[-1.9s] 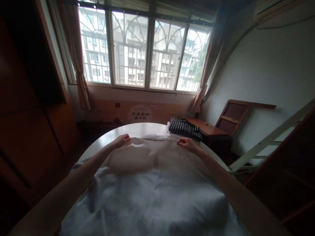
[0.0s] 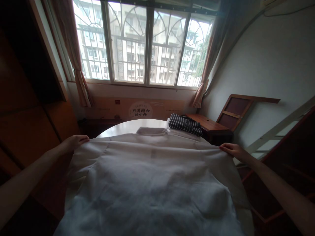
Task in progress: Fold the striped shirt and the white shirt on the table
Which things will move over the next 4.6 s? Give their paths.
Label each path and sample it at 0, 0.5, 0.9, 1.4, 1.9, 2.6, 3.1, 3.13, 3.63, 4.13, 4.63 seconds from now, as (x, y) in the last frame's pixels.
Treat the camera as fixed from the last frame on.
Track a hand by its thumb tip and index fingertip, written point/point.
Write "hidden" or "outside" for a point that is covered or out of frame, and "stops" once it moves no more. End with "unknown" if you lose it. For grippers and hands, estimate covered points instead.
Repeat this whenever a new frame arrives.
left hand: (91, 138)/(88, 140) (107, 137)/(107, 133) (149, 149)/(146, 143) (132, 146)/(129, 141) (114, 148)/(111, 143) (112, 159)/(113, 152) (151, 152)/(153, 143) (152, 152)/(153, 144) (142, 152)/(141, 146) unknown
right hand: (218, 147)/(222, 151) (198, 144)/(198, 143) (152, 151)/(153, 144) (159, 150)/(160, 144) (185, 158)/(185, 151) (187, 165)/(185, 157) (154, 148)/(151, 142) (153, 148)/(150, 141) (156, 154)/(158, 147) (173, 153)/(174, 148) (157, 172)/(159, 161)

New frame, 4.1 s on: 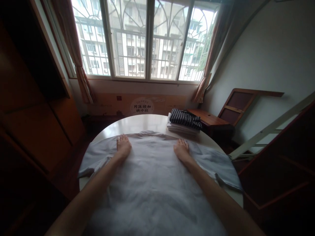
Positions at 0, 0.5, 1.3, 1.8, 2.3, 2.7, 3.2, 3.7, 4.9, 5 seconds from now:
white long-sleeved shirt: (152, 180) (152, 180) (152, 179) (153, 172) stops
right hand: (173, 145)/(174, 140) (159, 161)/(160, 152) (187, 161)/(188, 153) (185, 153)/(186, 147) (162, 157)/(160, 149) (165, 169)/(165, 157) (191, 167)/(192, 158) stops

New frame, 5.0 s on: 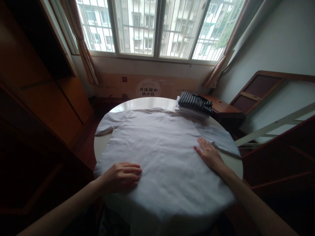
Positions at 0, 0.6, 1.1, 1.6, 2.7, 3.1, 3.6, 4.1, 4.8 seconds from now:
left hand: (136, 183)/(140, 182) (125, 153)/(127, 152) (106, 131)/(104, 132) (118, 129)/(115, 124) unknown

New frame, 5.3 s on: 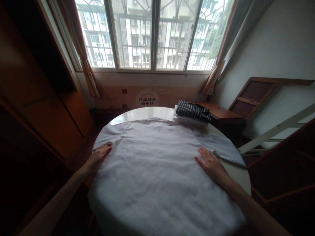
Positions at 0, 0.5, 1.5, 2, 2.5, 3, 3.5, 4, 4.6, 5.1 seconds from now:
left hand: (110, 149)/(111, 151) (113, 124)/(119, 119) (117, 146)/(126, 137) (116, 145)/(124, 136) (116, 145)/(123, 137) (116, 145)/(125, 137) (116, 145)/(122, 136) (114, 144)/(118, 137) (115, 146)/(124, 136) (125, 136)/(126, 133)
right hand: (197, 159)/(198, 150) (197, 158)/(197, 150) (211, 149)/(213, 143) (217, 149)/(219, 152) (215, 148)/(215, 148) (219, 145)/(220, 145) (224, 156)/(226, 153) (224, 169)/(221, 166) (227, 173)/(225, 173) (226, 142)/(225, 142)

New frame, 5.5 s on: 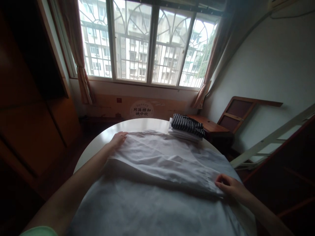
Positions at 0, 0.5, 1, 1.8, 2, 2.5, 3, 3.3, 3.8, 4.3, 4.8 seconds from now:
left hand: (126, 137)/(129, 135) (118, 135)/(119, 135) (119, 139)/(116, 135) (99, 161)/(106, 151) (99, 162)/(105, 160) (111, 150)/(109, 153) (121, 138)/(121, 138) (117, 136)/(118, 137) (116, 136)/(116, 134) (123, 139)/(120, 137) (117, 137)/(118, 137)
right hand: (215, 182)/(218, 185) (215, 161)/(217, 161) (206, 150)/(206, 150) (196, 158)/(196, 158) (196, 158)/(197, 158) (205, 169)/(204, 169) (204, 162)/(203, 162) (204, 156)/(203, 156) (197, 157)/(198, 156) (199, 156)/(201, 156) (200, 159)/(201, 157)

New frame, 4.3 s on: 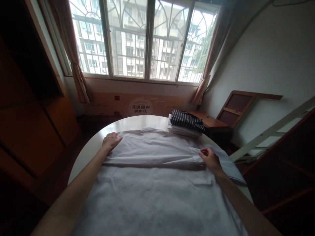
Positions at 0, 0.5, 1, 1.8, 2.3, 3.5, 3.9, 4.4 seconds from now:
left hand: (121, 137)/(118, 136) (115, 136)/(117, 135) (122, 138)/(124, 134) (117, 136)/(111, 130) (119, 140)/(114, 139) (110, 150)/(105, 152) (108, 152)/(110, 150) (117, 165)/(115, 149)
right hand: (199, 152)/(201, 152) (201, 155)/(201, 153) (191, 152)/(189, 147) (184, 158)/(182, 151) (184, 157)/(182, 151) (184, 158)/(182, 151) (194, 154)/(198, 150) (192, 163)/(193, 150)

